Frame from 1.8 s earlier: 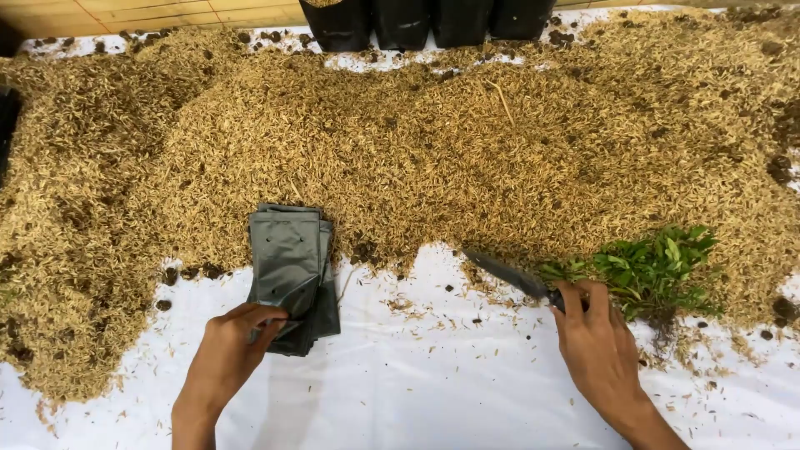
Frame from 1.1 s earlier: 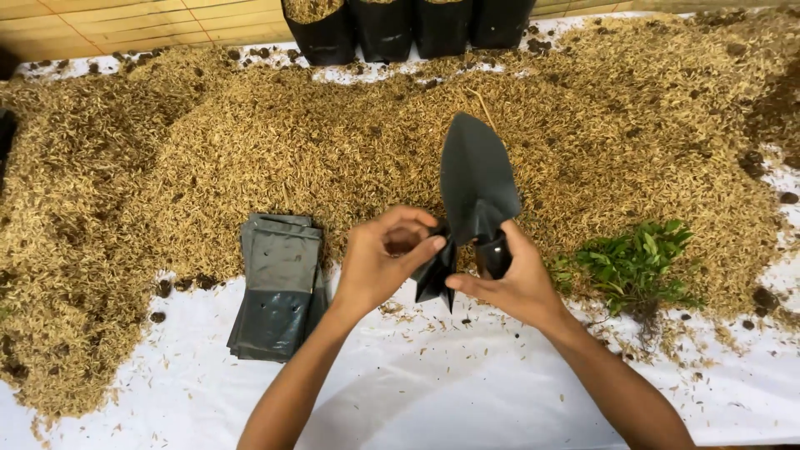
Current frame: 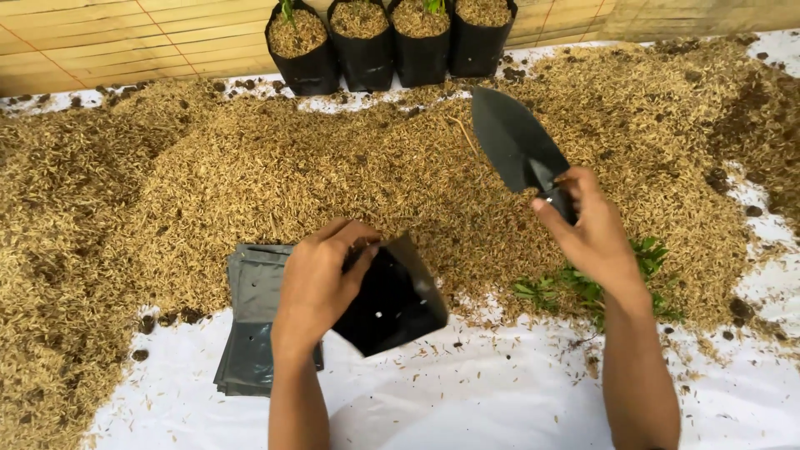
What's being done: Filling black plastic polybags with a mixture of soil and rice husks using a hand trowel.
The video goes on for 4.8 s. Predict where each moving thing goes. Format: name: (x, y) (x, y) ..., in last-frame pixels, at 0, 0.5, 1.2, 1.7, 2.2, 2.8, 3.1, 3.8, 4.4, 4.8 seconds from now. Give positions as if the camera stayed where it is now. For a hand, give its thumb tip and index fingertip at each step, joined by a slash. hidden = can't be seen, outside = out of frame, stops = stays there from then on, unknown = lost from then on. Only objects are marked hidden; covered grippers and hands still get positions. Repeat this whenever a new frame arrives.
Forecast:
dark metal hand trowel: (530, 159) (563, 63) (489, 93) (513, 78) (448, 103) (442, 93) (485, 68) (463, 87) (439, 106) (502, 173)
black plastic polybag: (389, 299) (371, 313) (378, 312) (376, 312) (378, 313) (378, 316) (375, 317) (371, 317) (378, 327) (384, 318)
left hand: (374, 251)/(381, 241) (379, 270)/(390, 259) (375, 284)/(396, 267) (371, 287)/(395, 267) (378, 281)/(397, 268) (377, 281)/(394, 267) (378, 280)/(392, 271) (381, 278)/(389, 267) (376, 270)/(376, 272) (367, 261)/(374, 254)
right hand: (538, 205)/(551, 181) (591, 85)/(586, 55) (502, 114)/(492, 104) (560, 93)/(532, 59) (467, 114)/(455, 112) (442, 103)/(436, 85) (516, 87)/(504, 67) (384, 136)/(365, 130) (439, 104)/(446, 100) (540, 177)/(520, 161)

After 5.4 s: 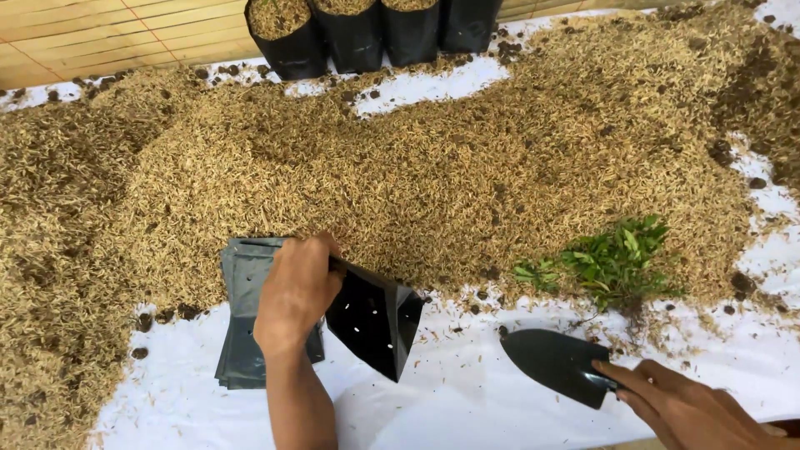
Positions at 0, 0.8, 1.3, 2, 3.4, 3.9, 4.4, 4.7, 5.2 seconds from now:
dark metal hand trowel: (578, 371) (481, 260) (483, 260) (489, 259) (545, 211) (496, 238) (530, 249) (546, 327) (509, 296)
black plastic polybag: (372, 318) (404, 294) (407, 273) (419, 286) (417, 264) (438, 282) (417, 273) (418, 276) (402, 299)
left hand: (318, 276)/(329, 283) (389, 242)/(391, 233) (392, 239)/(390, 227) (390, 249)/(389, 240) (400, 247)/(406, 224) (405, 246)/(415, 224) (391, 252)/(397, 237) (385, 246)/(401, 247) (381, 252)/(402, 250)
right hand: (628, 408)/(599, 356) (508, 286)/(487, 260) (476, 282)/(433, 270) (514, 251)/(504, 213) (572, 228)/(567, 202) (541, 241)/(533, 224) (576, 271)/(582, 238) (587, 348)/(581, 320) (533, 322)/(541, 306)

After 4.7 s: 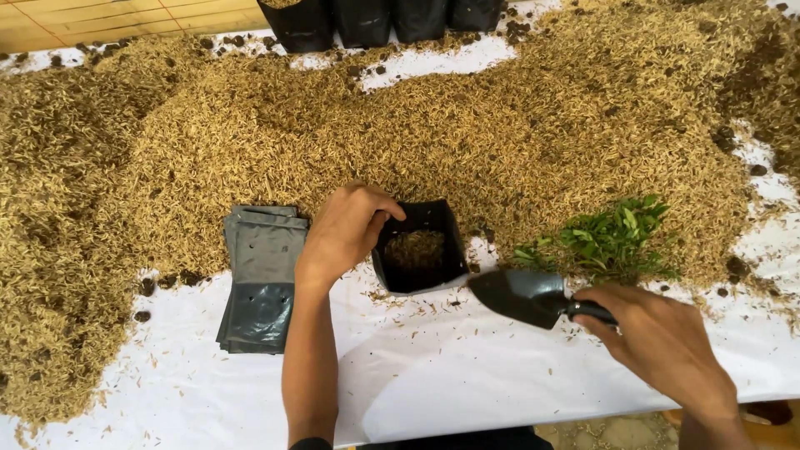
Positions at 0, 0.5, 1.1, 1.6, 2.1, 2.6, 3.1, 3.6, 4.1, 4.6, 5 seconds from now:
dark metal hand trowel: (542, 301) (507, 273) (497, 233) (519, 211) (490, 196) (452, 169) (470, 143) (531, 188) (451, 227) (453, 233) (454, 257)
black plastic polybag: (419, 246) (402, 267) (403, 252) (406, 247) (404, 249) (402, 249) (432, 245) (438, 253) (430, 255) stops
left hand: (387, 216)/(403, 217) (383, 221)/(404, 219) (382, 221)/(393, 214) (392, 217)/(396, 202) (391, 213)/(392, 204) (378, 228)/(381, 200) (391, 232)/(397, 207) (398, 231)/(413, 211) (397, 214)/(408, 201) (401, 221)/(412, 210) (402, 220)/(410, 214)
right hand: (582, 321)/(577, 295) (530, 298)/(538, 283) (517, 258)/(524, 244) (568, 232)/(567, 209) (532, 194)/(536, 165) (437, 236)/(457, 211) (463, 203)/(477, 181) (474, 225)/(480, 198) (443, 227)/(434, 221) (455, 239)/(442, 228) (452, 263)/(437, 253)

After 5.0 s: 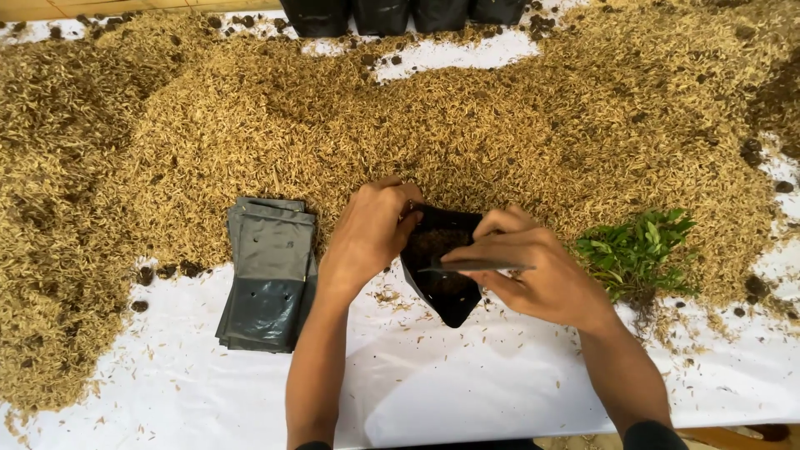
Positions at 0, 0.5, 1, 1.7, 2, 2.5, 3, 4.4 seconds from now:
dark metal hand trowel: (469, 266) (485, 239) (490, 223) (449, 250) (453, 268) (516, 273) (542, 275) (486, 255)
left hand: (413, 222)/(422, 216) (408, 228)/(424, 214) (394, 254)/(425, 209) (390, 246)/(416, 205) (386, 247)/(414, 203) (387, 247)/(414, 210) (417, 255)/(427, 249) (397, 292)/(406, 284)
right hand: (467, 273)/(452, 262) (476, 254)/(476, 250) (476, 229)/(476, 220) (454, 253)/(433, 239) (459, 270)/(433, 254) (496, 282)/(494, 270) (540, 223)/(548, 195) (491, 266)/(475, 251)

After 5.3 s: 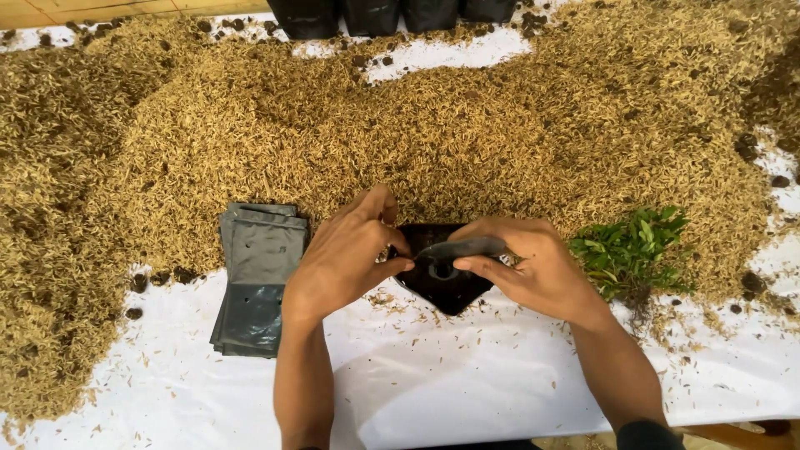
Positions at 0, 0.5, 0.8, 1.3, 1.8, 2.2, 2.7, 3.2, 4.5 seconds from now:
dark metal hand trowel: (458, 252) (479, 235) (487, 222) (542, 163) (476, 160) (479, 276) (474, 257) hidden (524, 214)
black plastic polybag: (440, 269) (444, 261) (434, 260) (454, 256) (424, 238) (401, 242) (401, 242) (451, 265) (451, 262)
left hand: (406, 271)/(403, 263) (388, 246)/(404, 238) (373, 241)/(391, 232) (429, 307)/(427, 276) (396, 251)/(398, 247) (364, 254)/(361, 254) (370, 253)/(372, 253) (432, 269)/(441, 259) (411, 234)/(415, 213)
right hand: (464, 262)/(450, 252) (480, 243)/(472, 232) (493, 230)/(488, 212) (551, 153)/(553, 142) (480, 178)/(481, 176) (516, 290)/(494, 287) (488, 259)/(471, 256) (489, 255)/(494, 248) (570, 228)/(559, 193)

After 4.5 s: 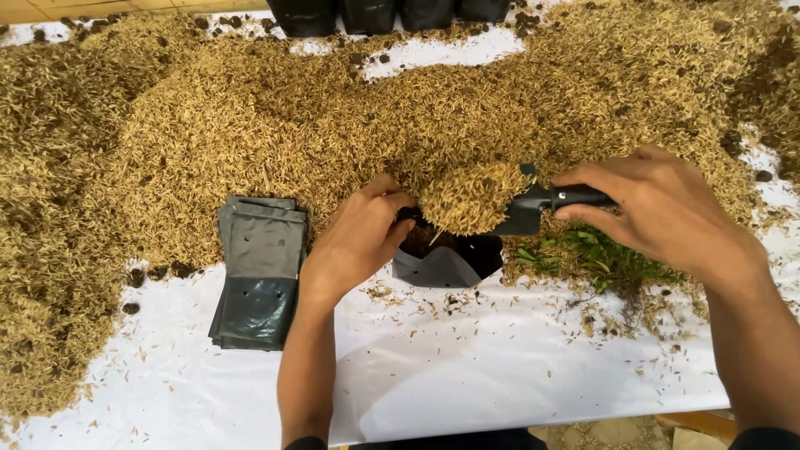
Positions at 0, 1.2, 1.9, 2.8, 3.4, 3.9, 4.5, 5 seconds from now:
dark metal hand trowel: (519, 202) (560, 174) (511, 141) (558, 272) (494, 227) (538, 202) (555, 202) (512, 267)
black plastic polybag: (448, 251) (445, 234) (441, 243) (435, 242) (434, 241) (437, 236) (439, 239) (432, 236)
left hand: (408, 224)/(412, 203) (421, 230)/(425, 218) (414, 224)/(433, 214) (382, 221)/(423, 202) (392, 239)/(405, 227) (396, 233)/(408, 201) (417, 247)/(411, 216) (430, 293)/(435, 288)
right hand: (563, 215)/(553, 182) (601, 178)/(609, 163) (553, 134)/(532, 116) (588, 303)/(586, 260) (506, 251)/(512, 223) (575, 226)/(569, 189) (579, 234)/(600, 194) (539, 297)/(527, 277)

